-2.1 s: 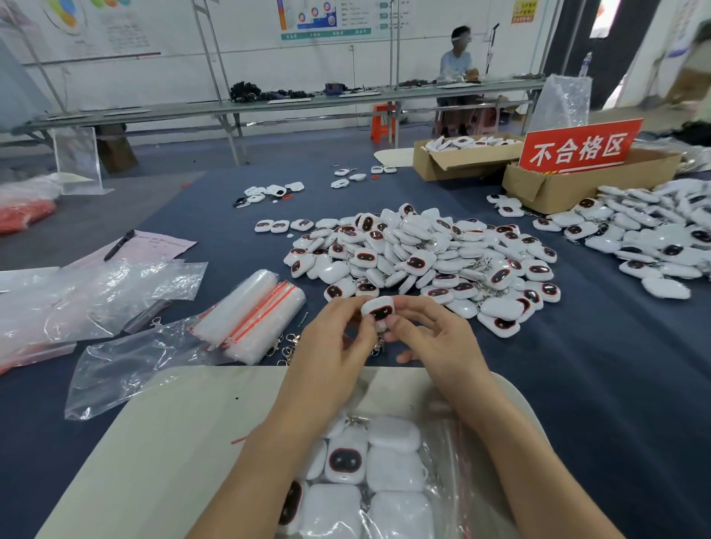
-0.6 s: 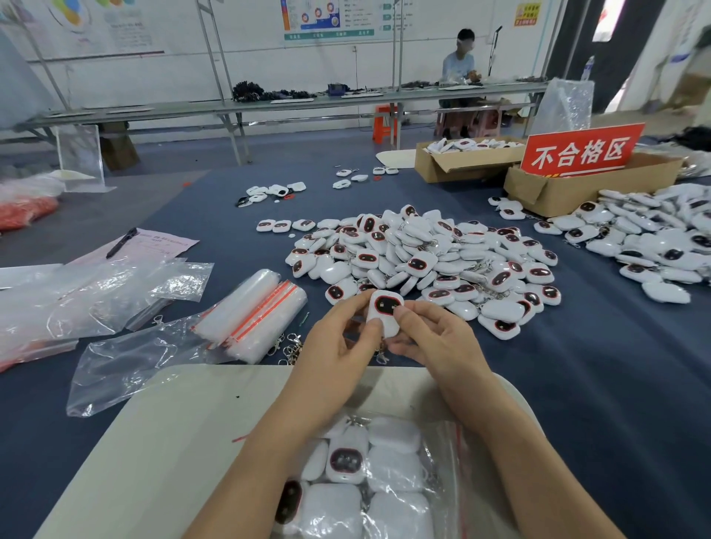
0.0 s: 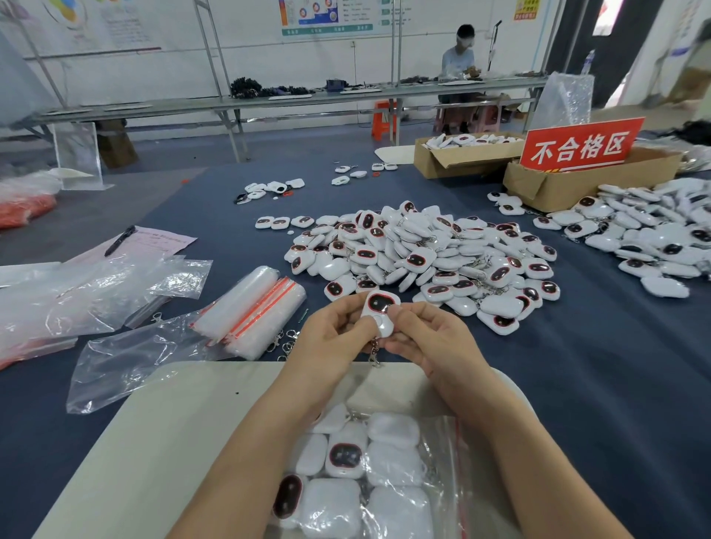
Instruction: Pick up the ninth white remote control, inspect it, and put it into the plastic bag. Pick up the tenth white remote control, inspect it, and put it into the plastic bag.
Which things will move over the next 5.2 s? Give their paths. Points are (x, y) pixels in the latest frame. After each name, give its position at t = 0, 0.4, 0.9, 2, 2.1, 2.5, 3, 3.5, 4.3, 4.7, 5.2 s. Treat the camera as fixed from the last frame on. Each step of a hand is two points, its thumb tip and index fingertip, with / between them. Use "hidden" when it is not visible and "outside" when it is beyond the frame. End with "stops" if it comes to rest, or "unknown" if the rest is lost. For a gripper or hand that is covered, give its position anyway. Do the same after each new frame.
white keychain remote control: (380, 311) (385, 307) (382, 306) (374, 313) (377, 310) (381, 301) (437, 315) (503, 456) (447, 485) (446, 475) (415, 471)
clear zip bag of remotes: (370, 476) (370, 476) (370, 476) (370, 476) (370, 476) (370, 476) (370, 476) (349, 464) (366, 474) (362, 466) (361, 468)
left hand: (378, 320)/(387, 299) (386, 320)/(381, 286) (360, 299)/(387, 309) (358, 306)/(380, 305) (360, 306)/(384, 304) (366, 311)/(388, 304) (422, 319)/(434, 313) (465, 455)/(434, 461) (327, 365)/(336, 390) (261, 372)/(285, 385) (255, 372)/(278, 387)
right hand: (391, 307)/(383, 313) (394, 305)/(390, 315) (395, 306)/(395, 308) (385, 312)/(380, 302) (393, 309)/(385, 300) (398, 306)/(393, 303) (438, 322)/(432, 312) (488, 435)/(480, 445) (447, 476)/(443, 423) (448, 460)/(442, 416) (462, 471)/(437, 419)

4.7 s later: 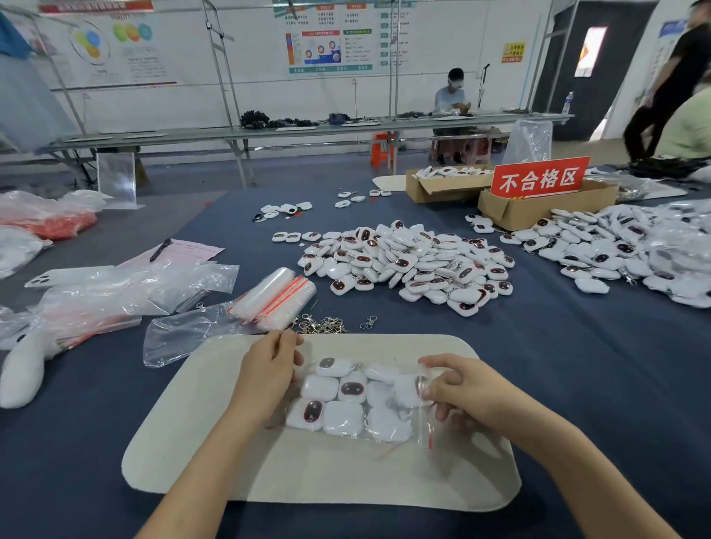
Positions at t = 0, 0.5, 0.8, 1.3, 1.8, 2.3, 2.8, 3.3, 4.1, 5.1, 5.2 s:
white keychain remote control: (412, 391) (393, 394) stops
white keychain remote control: (342, 284) (342, 284) (342, 284) (342, 284) (347, 284) (374, 295) stops
left hand: (287, 334)/(303, 344) (282, 336)/(298, 347) (280, 336)/(298, 345) (338, 302)/(341, 309) (348, 289)/(335, 285) (373, 302)/(369, 280) (363, 292)/(370, 289) (365, 300)/(367, 282) (370, 298)/(369, 271) (367, 292)/(363, 269) (367, 292)/(363, 270)
right hand: (415, 387)/(414, 363) (426, 398)/(411, 367) (434, 394)/(417, 362) (414, 310)/(402, 301) (411, 301)/(397, 294) (383, 291)/(373, 283) (379, 300)/(369, 280) (384, 294)/(374, 285) (380, 293)/(378, 294) (379, 302)/(373, 292) (378, 302)/(374, 293)

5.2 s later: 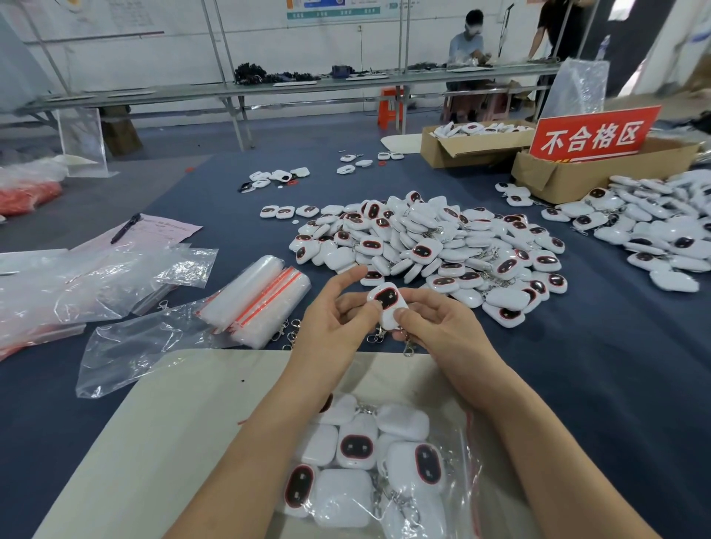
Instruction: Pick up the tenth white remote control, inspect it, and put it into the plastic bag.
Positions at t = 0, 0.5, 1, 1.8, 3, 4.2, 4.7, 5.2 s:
white keychain remote control: (388, 304) (382, 294) (387, 296) (377, 296) (390, 289) (482, 462) (451, 440) (437, 448)
left hand: (379, 299)/(373, 268) (368, 294)/(367, 270) (364, 286)/(378, 292) (356, 286)/(373, 290) (373, 303)/(397, 277) (472, 499)/(437, 474) (484, 503)/(455, 508) (270, 348)/(289, 370)
right hand: (393, 310)/(387, 297) (385, 315)/(385, 277) (403, 285)/(378, 304) (400, 298)/(385, 290) (408, 295)/(393, 283) (505, 478)/(493, 433) (464, 457)/(462, 400) (457, 475)/(456, 403)

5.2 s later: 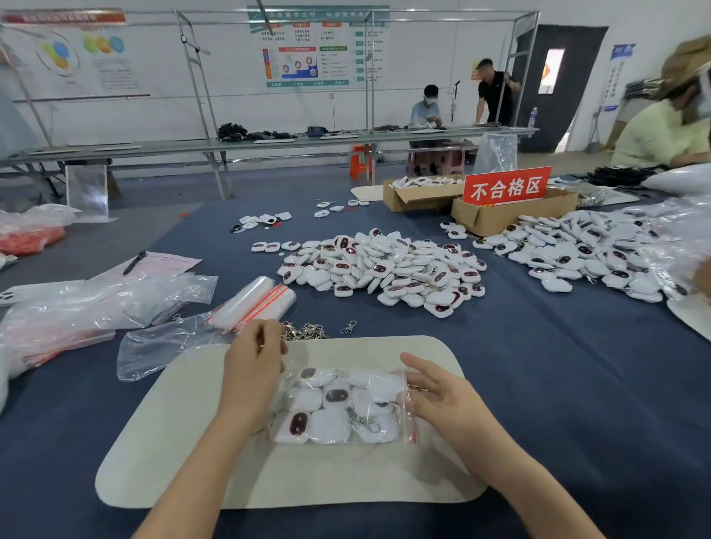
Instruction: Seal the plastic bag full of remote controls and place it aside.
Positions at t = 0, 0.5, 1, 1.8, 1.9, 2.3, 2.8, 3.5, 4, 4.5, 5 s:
white keychain remote control: (387, 388) (373, 407) (376, 418) (365, 414) (365, 414) (358, 415) (346, 420) (346, 420) (346, 420) hidden hidden
left hand: (273, 326)/(286, 340) (260, 344)/(275, 353) (261, 343)/(276, 353) (264, 344)/(277, 354) (263, 345)/(277, 354) (264, 345)/(277, 354) (264, 346)/(278, 355) (297, 383)/(324, 392) (299, 383)/(319, 377) (302, 348)/(304, 340) (367, 462)/(354, 430)
right hand: (398, 398)/(398, 356) (405, 397)/(391, 356) (413, 406)/(388, 362) (395, 411)/(390, 362) (391, 418)/(388, 365) (369, 419)/(389, 353) (403, 399)/(389, 355) (408, 366)/(387, 355) (387, 387)/(373, 375) (406, 379)/(383, 371) (405, 430)/(394, 398)

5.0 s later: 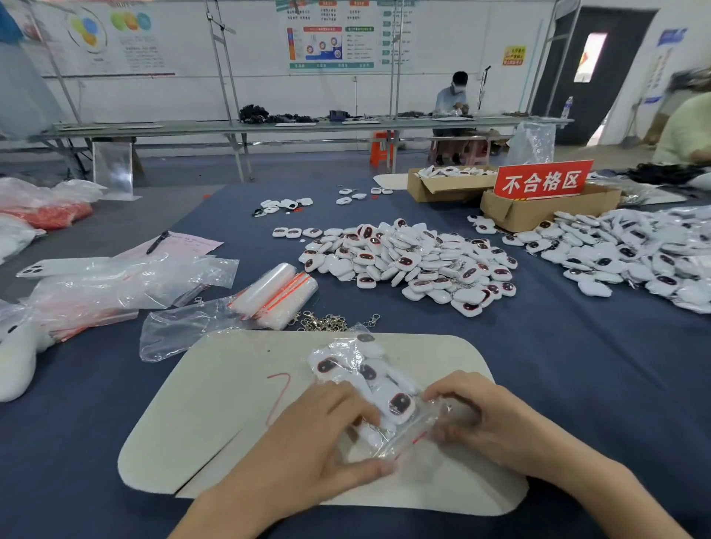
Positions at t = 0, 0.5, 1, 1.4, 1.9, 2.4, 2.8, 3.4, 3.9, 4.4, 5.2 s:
clear zip bag of remotes: (372, 391) (371, 383) (375, 297) (382, 333) (400, 353) (399, 351) (381, 352) (377, 354) (375, 354) (374, 355) (372, 360)
left hand: (395, 467)/(380, 432) (389, 452)/(383, 439) (335, 229)/(340, 239) (420, 360)/(421, 358) (452, 423)/(441, 420) (437, 397)/(426, 403) (384, 379)/(380, 378) (374, 386)/(372, 391) (379, 390)/(377, 394) (369, 384)/(371, 386) (382, 392)/(380, 393)
right hand: (431, 434)/(421, 400) (428, 380)/(425, 381) (409, 222)/(406, 230) (439, 314)/(431, 319) (459, 344)/(455, 332) (466, 340)/(455, 324) (392, 377)/(386, 372) (387, 384)/(387, 385) (392, 388)/(388, 389) (394, 383)/(391, 386) (392, 391)/(391, 390)

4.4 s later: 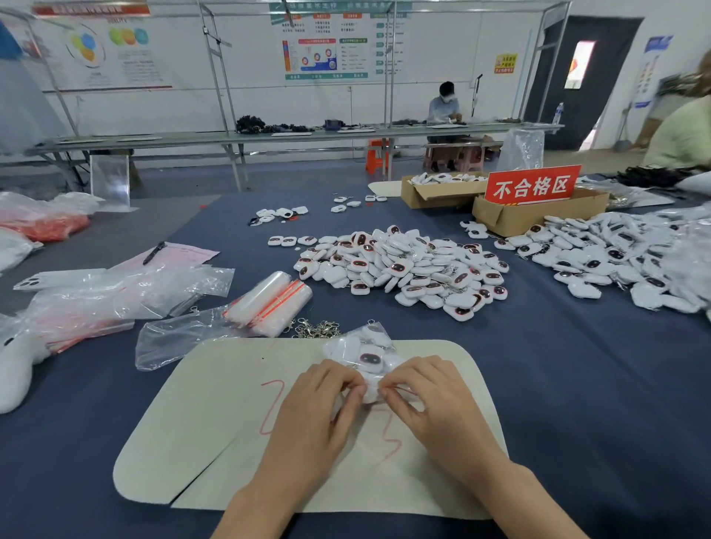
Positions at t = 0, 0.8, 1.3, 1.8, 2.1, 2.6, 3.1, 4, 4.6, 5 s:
clear zip bag of remotes: (366, 359) (363, 364) (362, 364) (363, 365) (362, 365) (362, 366) (360, 366) (360, 366) (357, 368) (316, 328)
left hand: (361, 387)/(363, 390) (373, 396)/(372, 397) (359, 387)/(362, 385) (369, 397)/(370, 396) (366, 392)/(364, 390) (363, 389)/(364, 389) (364, 390)/(367, 389) (374, 398)/(375, 400) (325, 389)/(319, 391) (264, 286)/(255, 304)
right hand: (385, 387)/(382, 390) (383, 394)/(382, 393) (386, 387)/(386, 388) (382, 398)/(380, 398) (386, 391)/(384, 389) (386, 392)/(387, 387) (384, 390)/(383, 387) (380, 396)/(382, 398) (407, 382)/(402, 388) (352, 281)/(347, 284)

